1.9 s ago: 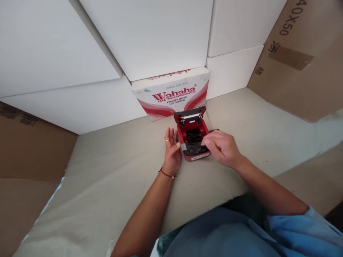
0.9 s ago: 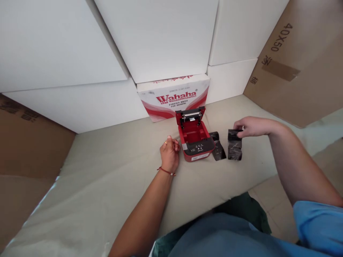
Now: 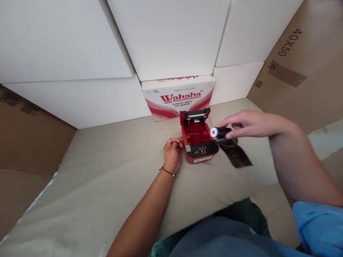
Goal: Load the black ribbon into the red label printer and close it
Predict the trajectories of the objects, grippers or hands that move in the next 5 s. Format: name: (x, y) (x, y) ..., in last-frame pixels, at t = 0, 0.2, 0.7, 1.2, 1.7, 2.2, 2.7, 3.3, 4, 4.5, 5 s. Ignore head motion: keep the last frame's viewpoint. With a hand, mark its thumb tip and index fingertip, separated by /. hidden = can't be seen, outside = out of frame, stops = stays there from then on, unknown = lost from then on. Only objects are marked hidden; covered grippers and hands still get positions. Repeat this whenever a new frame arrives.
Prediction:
black ribbon roll: (225, 138) (199, 138) (197, 139) (197, 137) (197, 137) (202, 146) (211, 140) (211, 140) (211, 140) (211, 140) (199, 142)
left hand: (180, 142)/(178, 142) (180, 142)/(177, 142) (181, 141)/(179, 142) (204, 159)/(207, 151) (206, 158)/(211, 152) (203, 159)/(212, 152) (183, 150)/(182, 132) (187, 148)/(179, 136) (182, 149)/(176, 129) (180, 144)/(175, 132) (173, 136)/(174, 143)
right hand: (225, 138)/(220, 129) (202, 137)/(199, 132) (199, 135)/(193, 132) (208, 160)/(200, 150) (212, 106)/(202, 105) (212, 138)/(203, 138) (211, 141)/(203, 140) (210, 147)/(202, 142) (211, 153)/(203, 148) (211, 147)/(204, 147) (196, 134)/(194, 135)

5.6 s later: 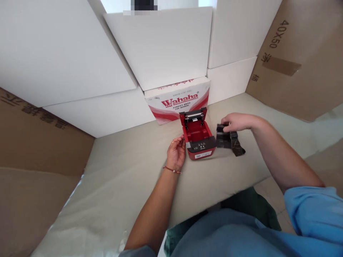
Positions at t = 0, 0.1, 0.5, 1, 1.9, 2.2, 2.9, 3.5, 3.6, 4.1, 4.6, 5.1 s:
black ribbon roll: (236, 144) (236, 144) (234, 142) (236, 140) (205, 140) (205, 140) (205, 140) (205, 140) (205, 140) (205, 140) (205, 140) (199, 142)
black ribbon roll: (223, 134) (221, 148) (222, 145) stops
left hand: (180, 140)/(179, 140) (182, 141)/(179, 140) (187, 144)/(186, 142) (186, 144)/(185, 143) (206, 155)/(211, 146) (205, 156)/(213, 149) (199, 157)/(197, 141) (191, 149)/(188, 138) (191, 149)/(184, 138) (190, 145)/(180, 130) (191, 145)/(180, 131) (184, 140)/(181, 136)
right hand: (224, 132)/(224, 132) (221, 139)/(218, 138) (233, 137)/(225, 133) (228, 133)/(223, 127) (199, 119)/(195, 120) (200, 110)/(194, 110) (210, 139)/(203, 138) (211, 140)/(203, 138) (212, 145)/(204, 143) (213, 151)/(206, 151) (213, 148)/(206, 149) (198, 131)/(197, 135)

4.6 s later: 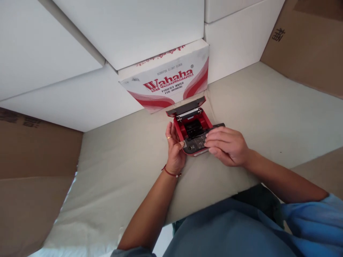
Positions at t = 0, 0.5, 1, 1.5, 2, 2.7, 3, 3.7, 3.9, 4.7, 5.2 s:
black ribbon roll: (194, 131) (196, 134) (194, 130) (195, 129) (246, 122) (243, 129) stops
black ribbon roll: (219, 126) (219, 126) (219, 126) (219, 126) (219, 126) (238, 134) (207, 128) (194, 129) (190, 130) (190, 130) (193, 139)
left hand: (184, 140)/(171, 122) (177, 133)/(173, 127) (177, 131)/(175, 128) (178, 131)/(177, 130) (175, 129)/(175, 132) (180, 131)/(178, 133) (180, 131)/(178, 132) (182, 131)/(180, 131) (181, 131)/(181, 131) (204, 151)/(209, 146) (204, 153)/(211, 146)
right hand: (210, 148)/(201, 148) (194, 120)/(193, 125) (206, 117)/(200, 122) (200, 127)/(198, 127) (240, 110)/(243, 113) (242, 131)/(239, 125) (210, 128)/(206, 120) (194, 123)/(187, 121) (204, 142)/(195, 141) (223, 97)/(213, 84) (212, 110)/(198, 104)

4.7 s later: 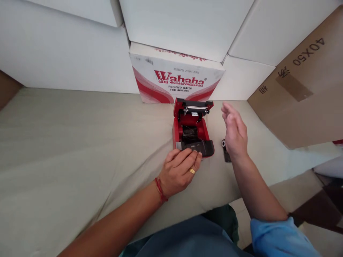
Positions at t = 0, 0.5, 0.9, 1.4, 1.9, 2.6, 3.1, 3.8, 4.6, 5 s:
black ribbon roll: (226, 149) (226, 149) (226, 149) (226, 149) (226, 149) (226, 149) (226, 149) (226, 149) (244, 157) (199, 129)
black ribbon roll: (189, 134) (193, 145) (198, 142) (198, 142) (198, 142) (198, 142) (189, 134) (222, 132) (210, 132) hidden
left hand: (196, 160)/(204, 156) (195, 162)/(206, 157) (191, 159)/(195, 140) (181, 142)/(186, 126) (177, 141)/(168, 116) (181, 145)/(172, 113) (181, 145)/(173, 113) (181, 144)/(174, 113) (181, 143)/(177, 115) (181, 143)/(177, 116)
right hand: (230, 117)/(223, 103) (222, 123)/(206, 114) (209, 146)/(200, 137) (209, 143)/(200, 136) (208, 149)/(198, 143) (210, 154)/(198, 150) (195, 131)/(191, 129) (225, 129)/(221, 126) (244, 162)/(237, 152) (198, 133)/(192, 126)

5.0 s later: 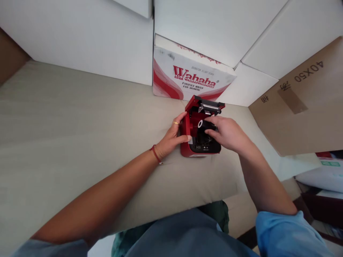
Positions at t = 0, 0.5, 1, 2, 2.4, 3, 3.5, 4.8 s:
black ribbon roll: (206, 127) (200, 131) (200, 130) (218, 126) (206, 137) (200, 129) (199, 130) (202, 126)
right hand: (206, 131)/(200, 124) (204, 131)/(197, 124) (205, 128)/(199, 126) (226, 119)/(225, 127) (214, 126)/(211, 125) (206, 131)/(201, 123) (205, 127)/(201, 118) (205, 128)/(197, 124)

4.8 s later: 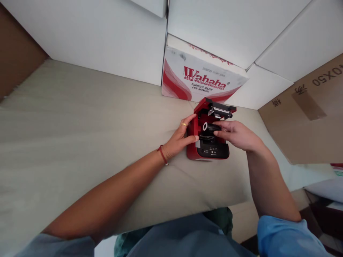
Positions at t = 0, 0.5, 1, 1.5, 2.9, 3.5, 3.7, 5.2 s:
black ribbon roll: (211, 129) (208, 130) (207, 134) (207, 134) (209, 148) (213, 139) (213, 139) (205, 137)
left hand: (198, 138)/(198, 115) (197, 138)/(197, 115) (198, 138)/(198, 115) (196, 136)/(195, 117) (210, 162)/(222, 158) (198, 141)/(207, 127) (197, 138)/(198, 118) (186, 124)/(185, 132)
right hand: (213, 131)/(205, 126) (211, 130)/(202, 125) (214, 138)/(209, 131) (219, 145)/(211, 145) (229, 142)/(215, 141) (230, 141)/(217, 141) (234, 143)/(219, 137) (213, 132)/(207, 134)

